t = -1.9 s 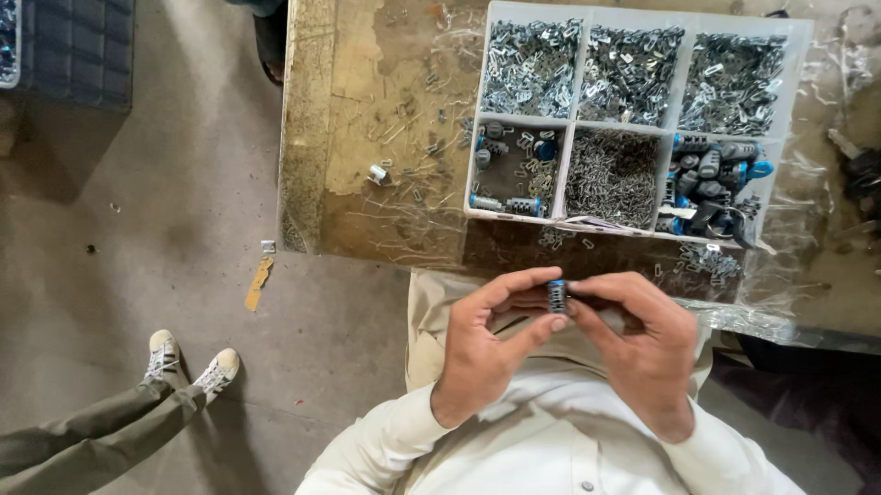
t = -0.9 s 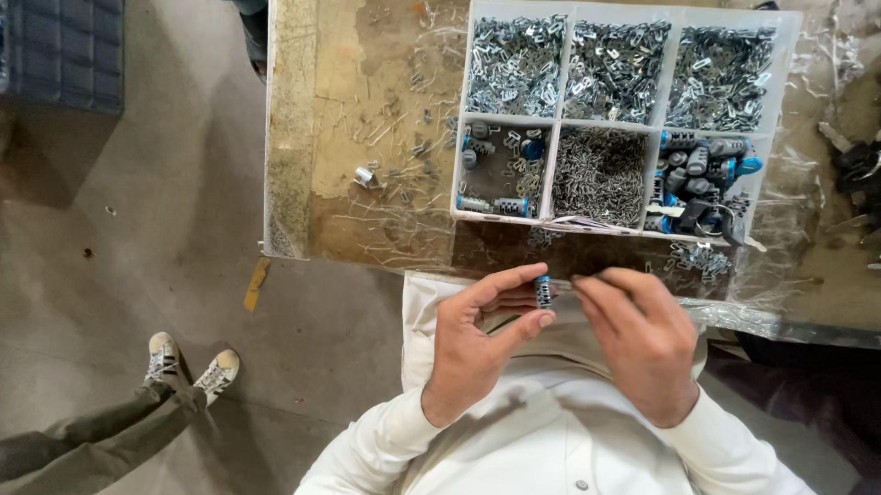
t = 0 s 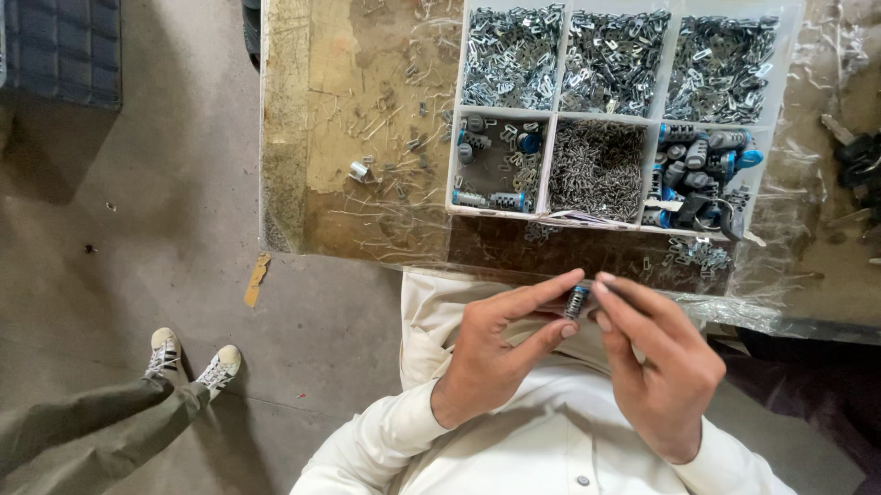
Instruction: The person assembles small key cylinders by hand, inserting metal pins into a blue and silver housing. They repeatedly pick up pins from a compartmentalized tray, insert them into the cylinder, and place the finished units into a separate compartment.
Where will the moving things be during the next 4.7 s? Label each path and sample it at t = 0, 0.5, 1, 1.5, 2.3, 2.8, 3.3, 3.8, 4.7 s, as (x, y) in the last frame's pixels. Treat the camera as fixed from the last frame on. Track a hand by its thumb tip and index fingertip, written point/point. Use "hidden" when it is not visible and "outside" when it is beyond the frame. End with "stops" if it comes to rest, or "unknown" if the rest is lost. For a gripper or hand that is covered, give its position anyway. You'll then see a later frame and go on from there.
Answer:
black-headed keys on a ring: (705, 213) (705, 213) (693, 329) (626, 318) hidden hidden hidden hidden hidden
left hand: (571, 332)/(575, 272) (580, 338)/(582, 301) (568, 327)/(571, 295) (573, 326)/(579, 298) (525, 300)/(517, 264) (501, 279)/(497, 251) (508, 298)/(502, 271) (485, 286)/(484, 262) (501, 268)/(419, 211)
right hand: (600, 312)/(602, 283) (669, 273)/(685, 244) (714, 300)/(706, 291) (610, 314)/(606, 293) (849, 202)/(868, 146) (738, 227)/(745, 176) (517, 47)/(472, 40) (505, 85)/(478, 39) (488, 34)/(479, 14)

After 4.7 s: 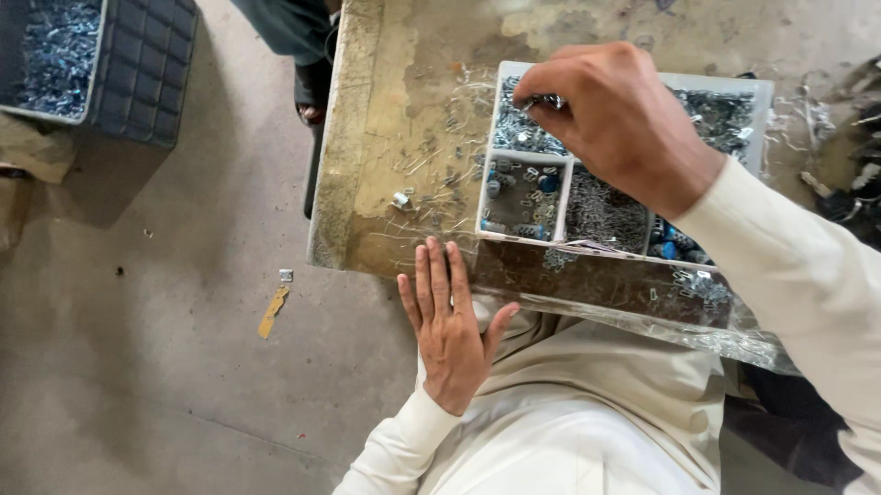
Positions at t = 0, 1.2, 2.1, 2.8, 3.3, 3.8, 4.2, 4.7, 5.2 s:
handful of small silver lock wafers: (542, 103) (462, 239) (479, 249) stops
pinch of small silver lock wafers: hidden hidden hidden hidden hidden hidden hidden (628, 114) (631, 166)
left hand: (517, 304)/(447, 247) (492, 281)/(443, 234) (512, 339)/(470, 284) (547, 333)/(506, 277) (574, 320)/(542, 259) (563, 330)/(527, 269) (565, 338)/(530, 275) (575, 329)/(531, 266) (587, 330)/(537, 261)
right hand: (523, 109)/(516, 94) (480, 289)/(458, 246) (534, 340)/(497, 298) (562, 322)/(541, 269) (642, 318)/(616, 277) (650, 188)/(647, 145) (624, 155)/(601, 111) (629, 112)/(627, 100) (644, 167)/(637, 148)

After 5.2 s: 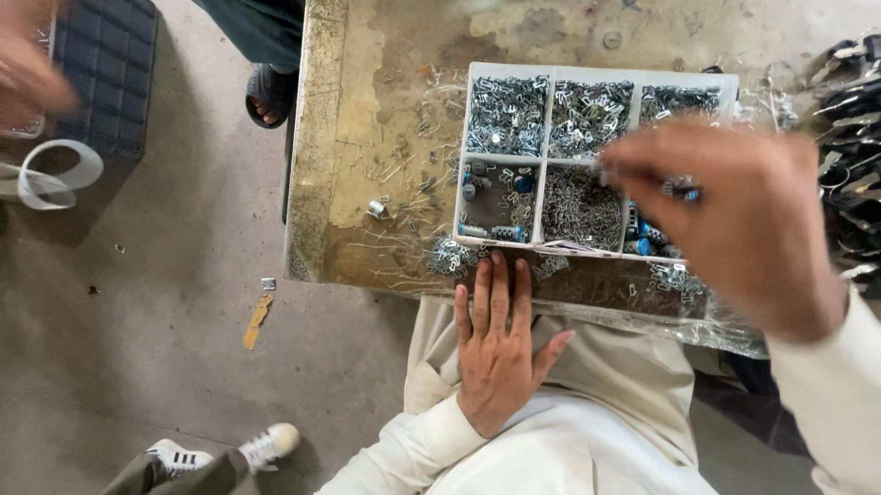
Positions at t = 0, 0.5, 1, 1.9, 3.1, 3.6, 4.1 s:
grey lock cylinder with blue cap: hidden hidden hidden hidden hidden (542, 286) (582, 290)
pinch of small silver lock wafers: (603, 172) (578, 231) (559, 275) (553, 272) (553, 272) hidden hidden
left hand: (570, 332)/(518, 266) (586, 337)/(535, 270) (587, 345)/(539, 277) (578, 349)/(556, 286) (539, 343)/(520, 296) (522, 295)/(518, 264) (590, 310)/(584, 257)
right hand: (615, 174)/(607, 156) (580, 330)/(562, 273) (589, 296)/(577, 268) (598, 294)/(603, 273) (519, 218)/(515, 190) (550, 301)/(553, 271) (603, 300)/(608, 268)

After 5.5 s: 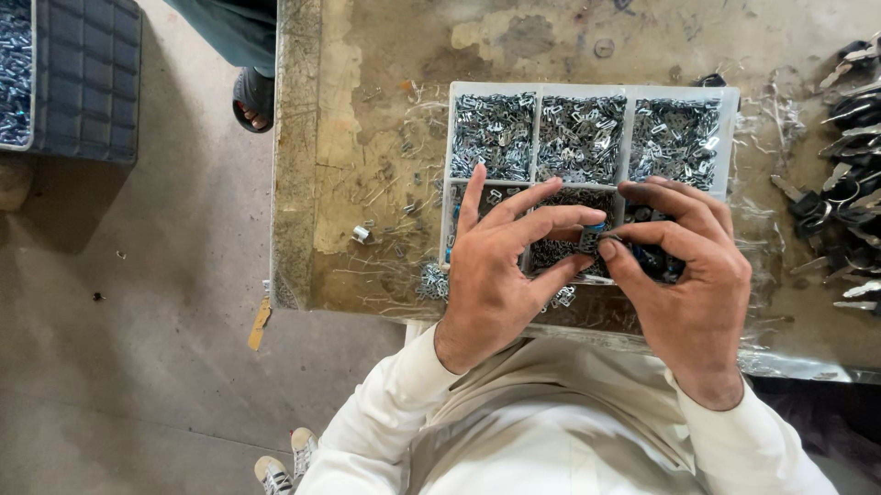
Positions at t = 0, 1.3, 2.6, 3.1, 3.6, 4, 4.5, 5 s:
left hand: (587, 261)/(597, 214) (594, 263)/(594, 214) (596, 268)/(590, 214) (590, 266)/(592, 213) (589, 267)/(591, 211) (592, 269)/(590, 211) (577, 252)/(585, 199) (582, 259)/(590, 203)
right hand: (609, 248)/(611, 229) (605, 243)/(614, 231) (607, 233)/(617, 239) (601, 244)/(615, 240) (609, 222)/(621, 223) (605, 222)/(617, 233) (584, 251)/(595, 227) (611, 246)/(614, 235)

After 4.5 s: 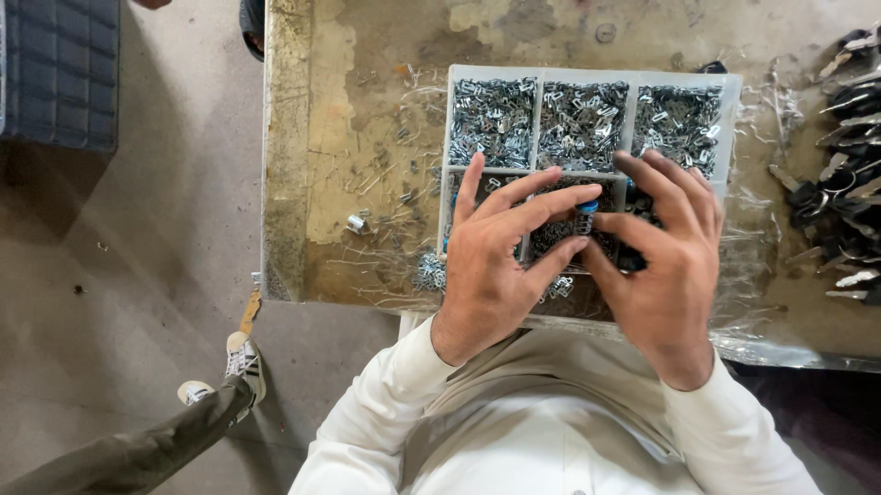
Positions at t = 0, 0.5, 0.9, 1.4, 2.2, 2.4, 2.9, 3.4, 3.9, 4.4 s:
grey lock cylinder with blue cap: (585, 219) (594, 226) (598, 232) (598, 232) (598, 235) (599, 237) (587, 224) (629, 378) (613, 373) (597, 367)
black-headed keys on a ring: hidden hidden hidden hidden hidden hidden hidden hidden outside (689, 263)
left hand: (583, 244)/(593, 189) (588, 252)/(598, 194) (590, 253)/(605, 201) (594, 258)/(607, 204) (599, 264)/(603, 207) (598, 267)/(604, 208) (585, 251)/(594, 192) (633, 408)/(636, 353) (612, 403)/(616, 351) (598, 397)/(599, 343)
right hand: (588, 243)/(600, 219) (617, 238)/(620, 227) (609, 246)/(620, 227) (617, 243)/(623, 229) (610, 234)/(620, 230) (609, 233)/(619, 230) (604, 229)/(613, 222) outside outside (680, 261)/(695, 244)

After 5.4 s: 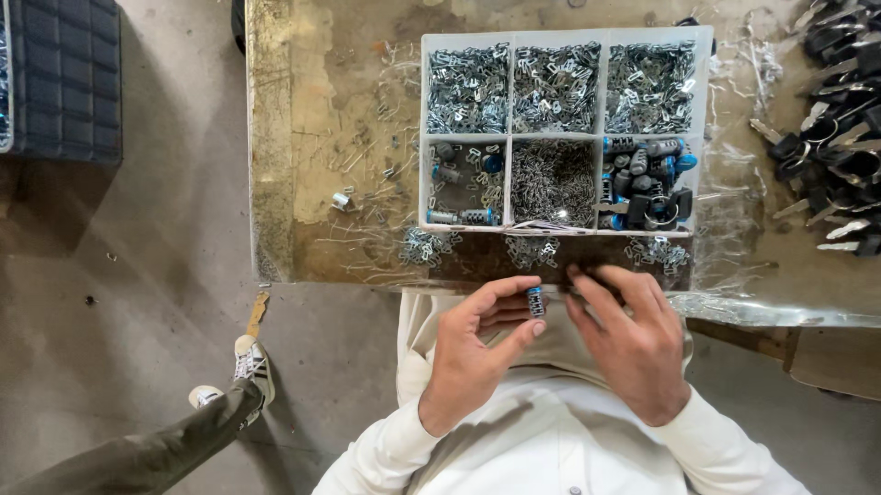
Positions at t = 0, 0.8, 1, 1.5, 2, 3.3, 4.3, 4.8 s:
grey lock cylinder with blue cap: (537, 302) (575, 312) (575, 314) (580, 317) (581, 316) (579, 309) (552, 308) (557, 310)
left hand: (538, 327)/(534, 282) (575, 337)/(576, 283) (575, 339)/(576, 285) (575, 342)/(582, 291) (579, 341)/(584, 293) (582, 334)/(581, 284) (556, 332)/(553, 281) (557, 336)/(557, 284)
right hand: (575, 298)/(578, 273) (591, 321)/(593, 302) (592, 320)/(596, 302) (600, 315)/(603, 299) (636, 295)/(648, 271) (614, 323)/(619, 305) (573, 313)/(582, 291) (569, 317)/(577, 302)

